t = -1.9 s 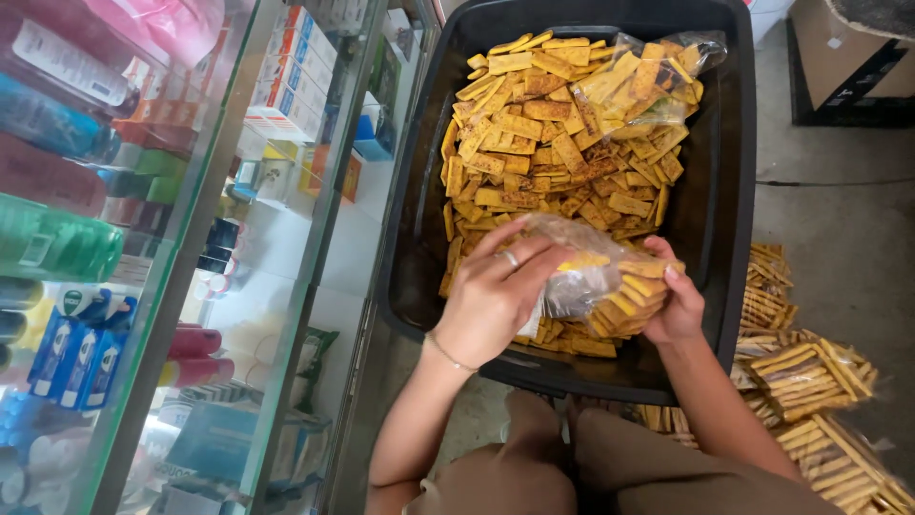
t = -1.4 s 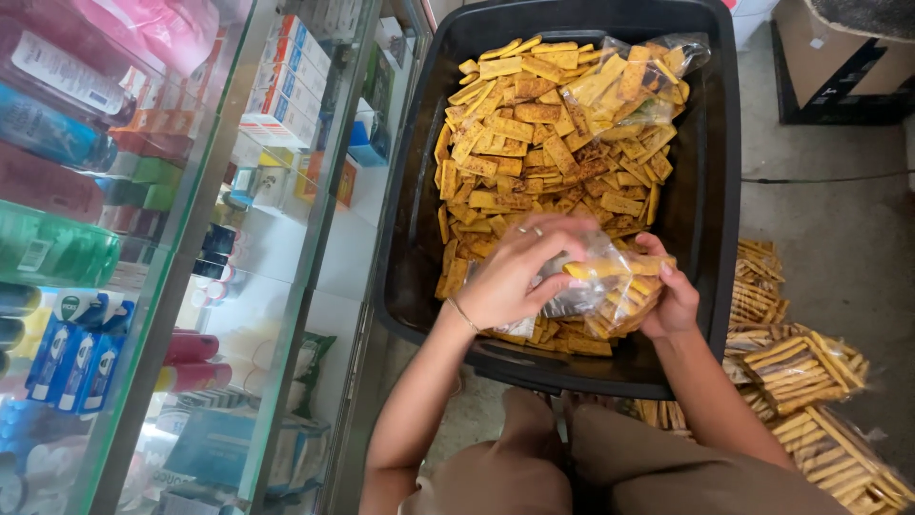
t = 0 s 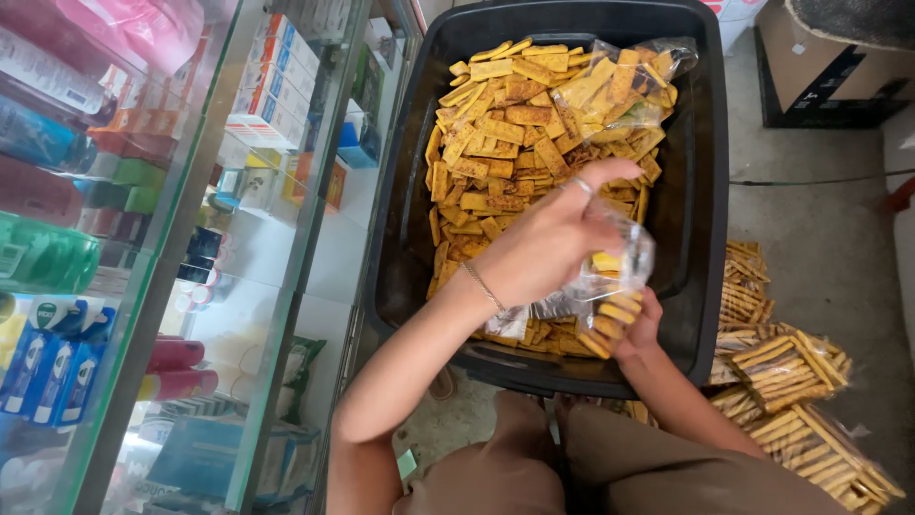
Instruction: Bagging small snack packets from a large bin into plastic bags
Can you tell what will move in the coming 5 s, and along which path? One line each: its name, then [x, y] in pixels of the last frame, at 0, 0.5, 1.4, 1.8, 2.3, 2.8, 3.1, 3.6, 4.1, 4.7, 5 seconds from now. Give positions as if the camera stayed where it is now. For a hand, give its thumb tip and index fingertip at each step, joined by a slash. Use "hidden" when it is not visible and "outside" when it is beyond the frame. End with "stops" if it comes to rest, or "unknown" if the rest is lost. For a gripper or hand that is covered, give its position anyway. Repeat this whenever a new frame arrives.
clear plastic bag of yellow crackers: [612, 298] [617, 303] [589, 287] [644, 224] [693, 219] [751, 251] [747, 254] [734, 254] [720, 252] [701, 239] [663, 228]
left hand: [603, 242]/[637, 173] [631, 257]/[639, 262] [612, 231]/[637, 269] [575, 199]/[579, 152] [656, 271]/[649, 222] [715, 289]/[699, 250] [717, 294]/[702, 251] [703, 297]/[704, 252] [695, 294]/[696, 251] [692, 275]/[684, 238] [661, 268]/[655, 226]
right hand: [642, 285]/[633, 302] [640, 276]/[622, 288] [609, 328]/[602, 239] [627, 264]/[647, 230] [681, 268]/[702, 236] [775, 246]/[776, 243] [761, 256]/[755, 243] [757, 258]/[749, 248] [743, 249]/[741, 232] [710, 241]/[718, 218] [683, 225]/[683, 213]

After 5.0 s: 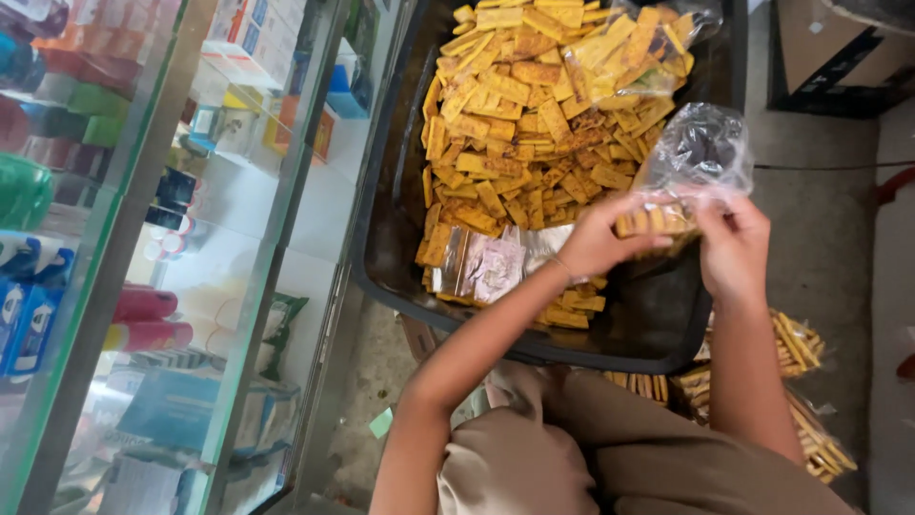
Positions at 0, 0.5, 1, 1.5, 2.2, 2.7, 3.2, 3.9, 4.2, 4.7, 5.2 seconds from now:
clear plastic bag of yellow crackers: [672, 203] [573, 192] [540, 219] [546, 224] [540, 226] [544, 230] [550, 221] [549, 267] stops
left hand: [665, 245]/[664, 201] [564, 220]/[561, 206] [548, 211]/[537, 202] [530, 225]/[530, 222] [515, 203]/[520, 205] [530, 229]/[533, 221] [524, 223]/[523, 209] [444, 246]/[441, 242] [445, 232]/[445, 228] [463, 251]/[463, 243] [476, 222]/[477, 222]
right hand: [692, 202]/[693, 189] [586, 188]/[596, 176] [545, 203]/[546, 192] [572, 217]/[570, 213] [542, 225]/[544, 216] [551, 219]/[547, 188] [571, 229]/[564, 218] [568, 271]/[560, 255] [565, 273]/[555, 253] [569, 275]/[562, 259] [563, 275]/[552, 258]

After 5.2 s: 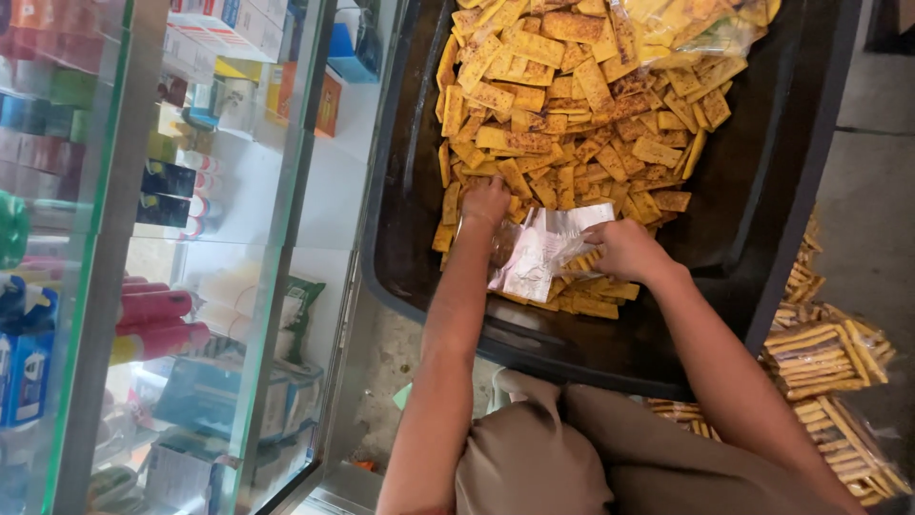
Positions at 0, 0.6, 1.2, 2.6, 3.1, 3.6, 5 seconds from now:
clear plastic bag of yellow crackers: [579, 255] [576, 243] [610, 216] [623, 207] [609, 203] [593, 179] [676, 237]
small stack of yellow crackers: hidden [517, 209] [612, 199] [617, 207] [596, 208] [593, 180] [673, 230]
left hand: [499, 197]/[500, 196] [504, 199]/[506, 202] [617, 224]/[615, 182] [619, 228]/[598, 184] [599, 187]/[596, 182] [572, 136]/[566, 138] [693, 136]/[723, 158]
right hand: [595, 265]/[583, 244] [597, 255]/[582, 225] [614, 232]/[612, 193] [642, 218]/[640, 197] [673, 216]/[674, 187] [657, 120]/[666, 116] [816, 144]/[807, 149]

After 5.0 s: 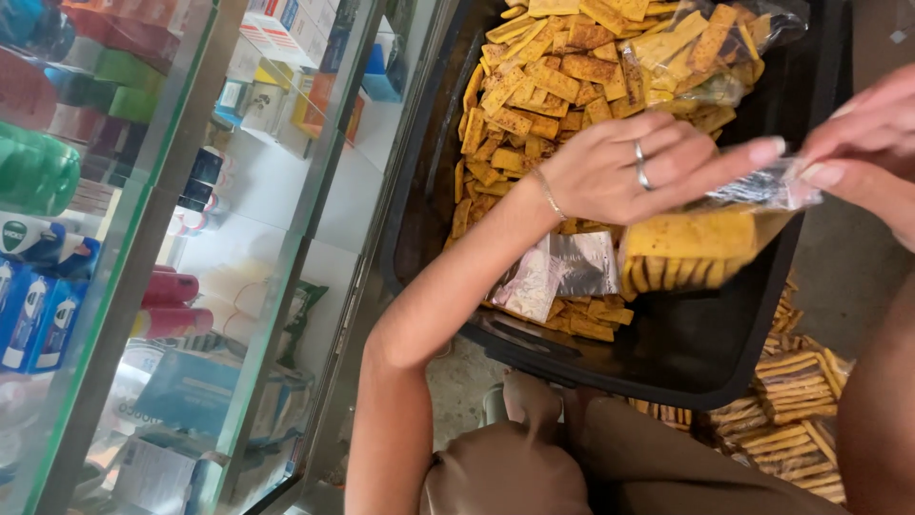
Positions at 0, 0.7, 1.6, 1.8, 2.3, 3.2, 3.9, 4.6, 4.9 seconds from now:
clear plastic bag of yellow crackers: [693, 240] [678, 201] [655, 222] [661, 260] [660, 284] [671, 232] [654, 256] [646, 275] [677, 299]
small stack of yellow crackers: [691, 235] [697, 189] [662, 215] [664, 250] [668, 246] [676, 237] [659, 255] [660, 273] [680, 301]
left hand: [717, 148]/[752, 158] [725, 140]/[767, 145] [640, 172]/[669, 157] [649, 226]/[643, 224] [665, 233]/[645, 232] [697, 213]/[695, 230] [651, 216]/[664, 214] [641, 214]/[668, 235] [643, 282]/[666, 276]
right hand: [810, 170]/[802, 175] [709, 147]/[757, 189] [709, 180]/[714, 180] [715, 245]/[708, 223] [688, 264]/[717, 274] [689, 215]/[675, 206] [697, 276]/[667, 217] [711, 243]/[707, 234] [714, 317]/[718, 310]

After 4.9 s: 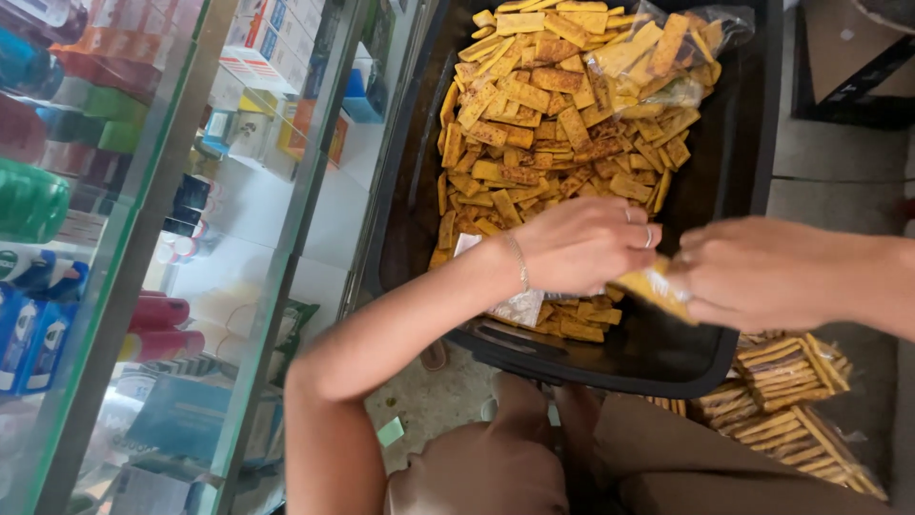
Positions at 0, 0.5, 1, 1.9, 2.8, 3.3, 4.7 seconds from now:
clear plastic bag of yellow crackers: [655, 286] [635, 306] [616, 279] [594, 164] [601, 214] [603, 241] [609, 220]
small stack of yellow crackers: [658, 288] [638, 310] hidden hidden [606, 209] hidden [612, 200]
left hand: [620, 272]/[641, 264] [594, 267]/[605, 269] [606, 260]/[603, 267] [600, 196]/[611, 201] [585, 188]/[605, 178] [586, 215]/[576, 217] [573, 189]/[594, 170]
right hand: [691, 301]/[696, 295] [650, 290]/[677, 319] [621, 255]/[613, 266] [618, 199]/[607, 204] [645, 173]/[644, 180] [618, 214]/[625, 230] [653, 187]/[632, 183]

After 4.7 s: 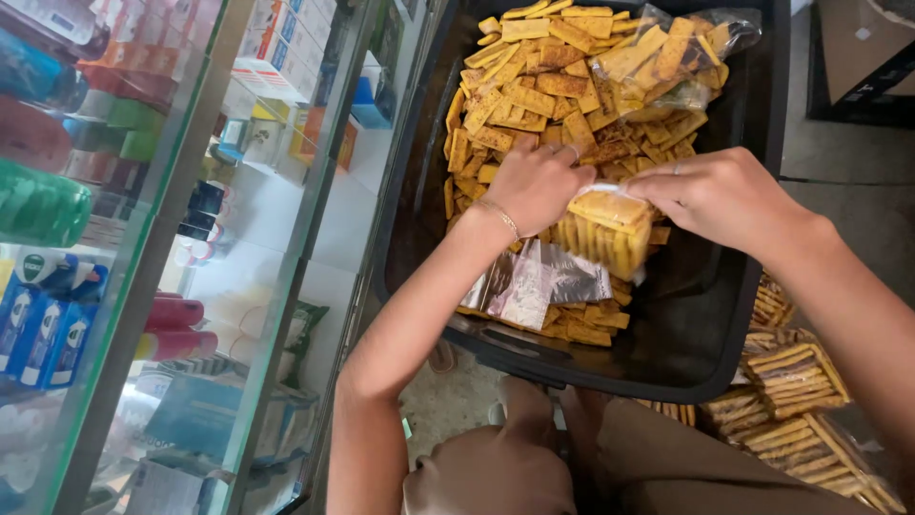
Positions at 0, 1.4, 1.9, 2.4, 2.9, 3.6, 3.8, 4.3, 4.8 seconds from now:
clear plastic bag of yellow crackers: [606, 229] [620, 230] [643, 237] [644, 236] [634, 224] [621, 232] [634, 212] [599, 240] [604, 239]
small stack of yellow crackers: [609, 209] [619, 222] [639, 218] [649, 222] [640, 221] [632, 211] [640, 214] [605, 225] [611, 228]
left hand: [571, 198]/[591, 179] [600, 196]/[591, 217] [599, 179]/[620, 193] [606, 226]/[631, 199] [619, 210]/[617, 190] [606, 195]/[605, 193] [615, 223]/[617, 221] [618, 197]/[621, 182] [608, 187]/[611, 181]
right hand: [650, 196]/[628, 193] [630, 188]/[643, 206] [658, 180]/[652, 189] [660, 195]/[667, 178] [634, 193]/[653, 173] [638, 177]/[655, 165] [627, 179]/[642, 170] stops

